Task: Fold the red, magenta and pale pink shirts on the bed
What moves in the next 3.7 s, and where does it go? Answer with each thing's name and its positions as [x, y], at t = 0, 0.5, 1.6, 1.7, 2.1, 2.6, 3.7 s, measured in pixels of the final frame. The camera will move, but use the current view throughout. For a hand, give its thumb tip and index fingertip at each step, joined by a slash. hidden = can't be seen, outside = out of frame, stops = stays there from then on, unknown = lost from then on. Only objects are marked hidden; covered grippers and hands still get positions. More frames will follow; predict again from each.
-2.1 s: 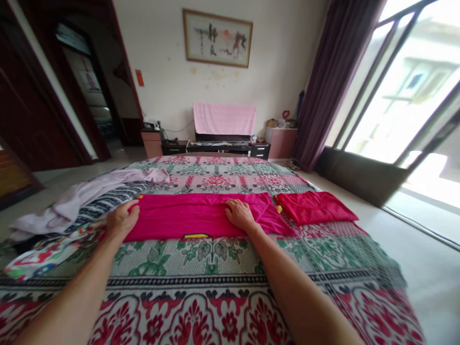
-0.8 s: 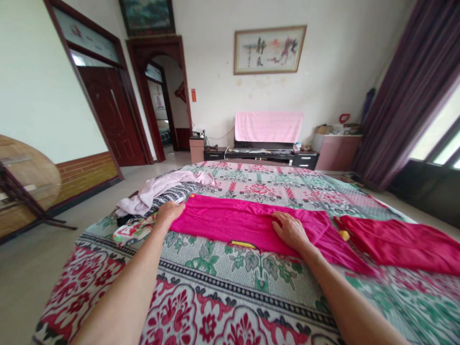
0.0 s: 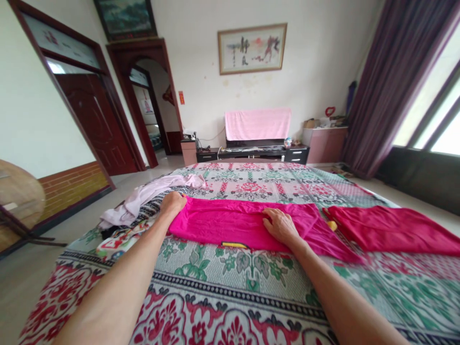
magenta shirt with yellow trim: [248, 225] [259, 226] [261, 225] [260, 225] [260, 225] [260, 226] [265, 223]
left hand: [185, 198]/[181, 203] [232, 214]/[231, 217] unknown
right hand: [266, 218]/[262, 213] [266, 219]/[262, 214] [266, 219]/[262, 214] [266, 219]/[262, 214] [266, 219]/[262, 213] [266, 219]/[261, 212] [243, 241]/[237, 241]

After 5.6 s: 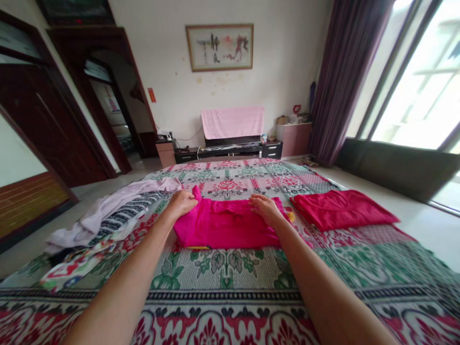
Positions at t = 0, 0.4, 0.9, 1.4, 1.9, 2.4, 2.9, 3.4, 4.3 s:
magenta shirt with yellow trim: [231, 222] [245, 227] [249, 226] [245, 223] [247, 223] [248, 225] [247, 227] [241, 225] [226, 229]
left hand: [195, 204]/[194, 206] [227, 198]/[226, 201] [228, 226]/[226, 223] [230, 235]/[230, 236] [237, 234]/[238, 236] [234, 238]/[229, 219] [216, 224]/[210, 225] [208, 221]/[207, 221] [178, 215]/[178, 218]
right hand: [252, 199]/[250, 196] [246, 199]/[244, 198] [243, 201]/[243, 197] [236, 203]/[234, 203] [246, 198]/[246, 191] [247, 204]/[246, 195] [234, 209]/[233, 204] [241, 202]/[239, 197] [253, 215]/[249, 217]

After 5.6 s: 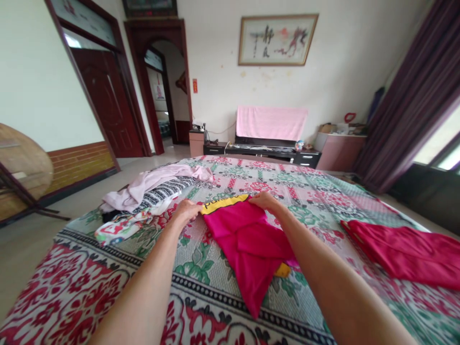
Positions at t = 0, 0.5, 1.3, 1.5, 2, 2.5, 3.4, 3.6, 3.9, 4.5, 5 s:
magenta shirt with yellow trim: [248, 244] [247, 242] [250, 233] [252, 233] [253, 231] [253, 232] [255, 229] [252, 228] stops
left hand: [202, 208]/[199, 214] [202, 210]/[198, 218] [216, 196]/[215, 192] [216, 203]/[218, 202] [222, 220]/[227, 220] [235, 223]/[240, 220] [262, 242]/[264, 239] [277, 244]/[279, 246] [278, 244]/[281, 243] stops
right hand: [251, 199]/[253, 206] [254, 207]/[261, 213] unknown

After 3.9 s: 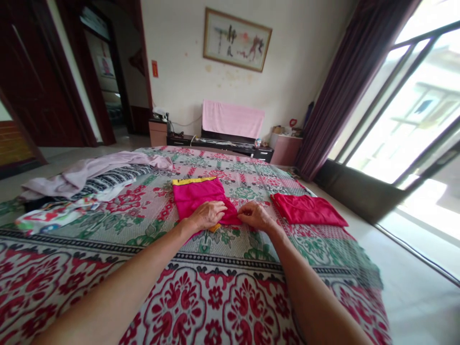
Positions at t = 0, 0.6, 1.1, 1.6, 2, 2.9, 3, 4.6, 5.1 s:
left hand: [223, 213]/[227, 213] [223, 214]/[227, 212] [222, 213]/[228, 212] [214, 204]/[219, 200] [204, 210]/[205, 204] [203, 217]/[206, 206] [203, 216]/[206, 206] [190, 210]/[196, 212] [187, 190]/[187, 192]
right hand: [240, 216]/[238, 217] [242, 216]/[243, 221] [244, 214]/[244, 219] [242, 214]/[238, 214] [233, 199]/[232, 206] [230, 200]/[229, 200] [230, 200]/[229, 201] [236, 210]/[229, 213] [223, 184]/[221, 188]

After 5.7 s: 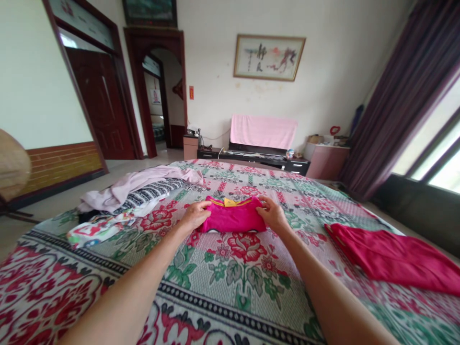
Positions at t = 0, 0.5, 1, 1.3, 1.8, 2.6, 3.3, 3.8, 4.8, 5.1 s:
magenta shirt with yellow trim: [233, 217] [231, 216] [231, 217] [232, 217] [236, 230] [236, 232] stops
left hand: [208, 213]/[211, 204] [205, 213]/[205, 208] [207, 214]/[205, 217] [207, 211]/[206, 207] [211, 218]/[212, 210] [222, 218]/[227, 211] [220, 220]/[229, 216] [219, 220]/[228, 218] [221, 224]/[224, 226] unknown
right hand: [256, 209]/[255, 200] [256, 211]/[257, 204] [255, 212]/[254, 205] [257, 212]/[257, 202] [267, 226]/[260, 218] [242, 214]/[239, 219] [244, 218]/[236, 212] [243, 220]/[236, 211] [240, 220]/[235, 222] [240, 219]/[235, 221]

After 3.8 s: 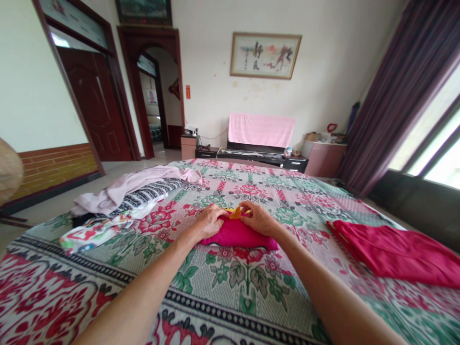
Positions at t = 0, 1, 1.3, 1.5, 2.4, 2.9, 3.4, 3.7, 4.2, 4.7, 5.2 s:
magenta shirt with yellow trim: [237, 233] [236, 233] [236, 233] [237, 233] [233, 232] [238, 227] [236, 228] [237, 227] [241, 228] [259, 236] [336, 229]
left hand: [220, 220]/[229, 217] [222, 224]/[225, 226] unknown
right hand: [244, 219]/[237, 210] [241, 219]/[237, 221] [242, 218]/[236, 220] [240, 216]/[241, 225] [238, 222]/[238, 224] [270, 209]/[266, 206] [274, 229]/[271, 227] [271, 227]/[269, 227] [270, 227]/[267, 224] [289, 230]/[284, 224] [372, 225]/[366, 213]

